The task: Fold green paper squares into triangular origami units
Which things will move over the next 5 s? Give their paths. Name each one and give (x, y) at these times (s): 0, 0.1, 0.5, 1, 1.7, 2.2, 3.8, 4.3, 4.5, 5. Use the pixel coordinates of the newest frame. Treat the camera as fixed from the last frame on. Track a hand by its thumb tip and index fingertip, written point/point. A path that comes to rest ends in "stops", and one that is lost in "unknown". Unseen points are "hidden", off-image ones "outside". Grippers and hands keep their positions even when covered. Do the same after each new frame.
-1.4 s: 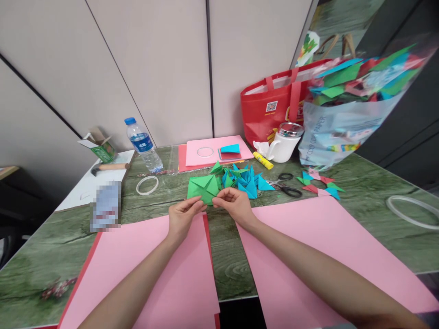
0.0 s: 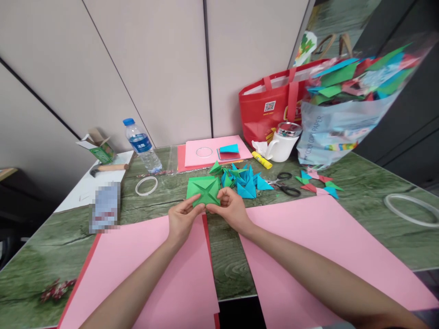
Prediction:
green folded origami unit: (208, 192) (208, 192) (208, 192) (206, 193) (203, 192) (201, 196) (197, 198) (194, 192) (199, 194) (206, 200)
left hand: (204, 206)/(199, 194) (205, 207)/(199, 194) (205, 207)/(200, 195) (204, 206)/(199, 194) (200, 204)/(194, 189) (200, 203)/(198, 192) (189, 196)/(187, 186) (189, 197)/(186, 185) (192, 199)/(186, 183) (198, 204)/(201, 193)
right hand: (208, 207)/(219, 199) (208, 207)/(220, 199) (207, 205)/(221, 197) (211, 207)/(216, 189) (210, 205)/(212, 202) (211, 203)/(210, 201) unknown

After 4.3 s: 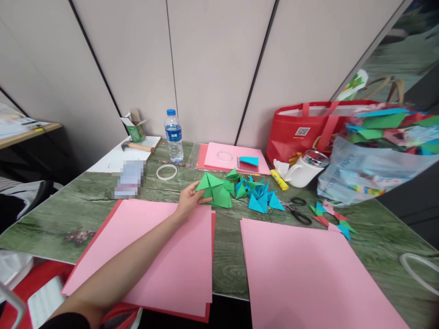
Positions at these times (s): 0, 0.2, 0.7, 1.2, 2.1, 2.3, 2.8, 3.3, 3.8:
green folded origami unit: (211, 188) (216, 191) (221, 198) (221, 201) (219, 203) (223, 196) (224, 200) (222, 200) (222, 204)
left hand: (206, 190)/(205, 180) (209, 193)/(206, 178) (214, 199)/(217, 191) (218, 201)/(216, 187) (218, 201)/(215, 205) (219, 202)/(218, 201) (218, 204)/(220, 199) (214, 203)/(218, 197) (218, 208)/(223, 201)

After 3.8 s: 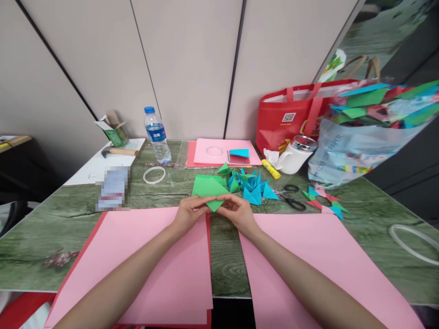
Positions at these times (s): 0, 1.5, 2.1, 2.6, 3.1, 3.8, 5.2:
green folded origami unit: (215, 203) (215, 197) (214, 196) (213, 200) (212, 198) stops
left hand: (210, 208)/(215, 200) (215, 207)/(210, 195) (215, 206)/(208, 198) (214, 207)/(211, 201) (214, 208)/(208, 199) (214, 206)/(206, 200) (211, 206)/(207, 194)

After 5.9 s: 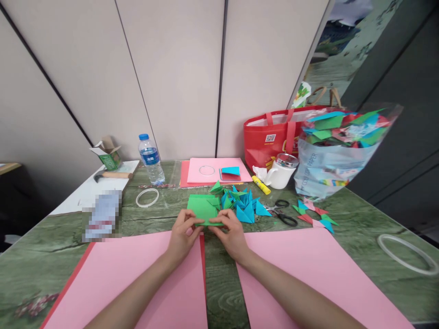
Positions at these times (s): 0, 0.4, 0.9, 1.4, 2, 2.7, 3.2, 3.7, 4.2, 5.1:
green folded origami unit: (208, 222) (207, 230) (208, 228) (206, 228) (206, 228) (210, 227) (212, 229) (207, 228) (204, 230) (210, 223)
left hand: (202, 226)/(205, 223) (207, 226)/(202, 224) (207, 227)/(204, 222) (206, 224)/(201, 214) (204, 223)/(199, 219) (208, 227)/(209, 228) (208, 228)/(211, 225) (204, 224)/(205, 230) (205, 225)/(205, 231) (207, 227)/(207, 233)
right hand: (211, 226)/(210, 222) (209, 226)/(214, 222) (211, 224)/(213, 221) (209, 230)/(210, 225) (207, 231)/(212, 229) (207, 233)/(212, 229) (206, 235)/(209, 225) (208, 233)/(210, 223) (209, 230)/(212, 230) (214, 224)/(216, 223)

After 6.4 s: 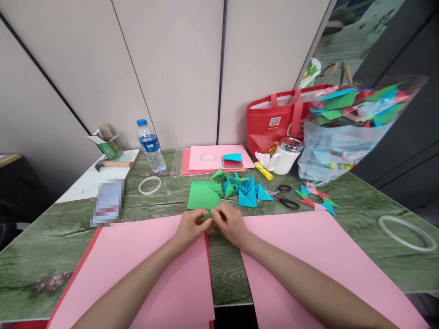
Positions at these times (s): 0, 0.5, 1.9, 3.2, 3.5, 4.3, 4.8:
green folded origami unit: (208, 216) (207, 215) (278, 205) stops
left hand: (216, 219)/(213, 224) (212, 214)/(209, 218) (190, 204)/(196, 203) (193, 203)/(197, 201) (197, 201)/(186, 182) (198, 202)/(198, 200) (202, 205)/(197, 186)
right hand: (214, 212)/(216, 219) (210, 214)/(213, 221) (225, 205)/(215, 195) (213, 209)/(208, 201) (219, 204)/(214, 202) (226, 199)/(220, 186) (214, 207)/(215, 194)

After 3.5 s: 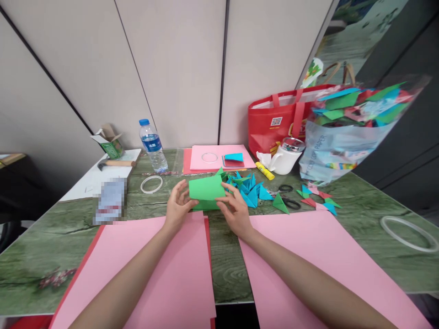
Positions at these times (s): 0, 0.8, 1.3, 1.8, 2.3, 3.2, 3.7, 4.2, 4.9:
green paper square: (206, 189) (204, 196) (209, 201) (208, 206) stops
left hand: (198, 200)/(187, 181) (199, 201)/(199, 199) (204, 204)/(198, 185) (201, 202)/(200, 197) (203, 203)/(202, 198) stops
right hand: (220, 203)/(215, 201) (227, 198)/(221, 185) (215, 206)/(216, 194) (211, 212)/(213, 199) (212, 210)/(213, 199) (212, 211)/(215, 198) (212, 208)/(215, 202) stops

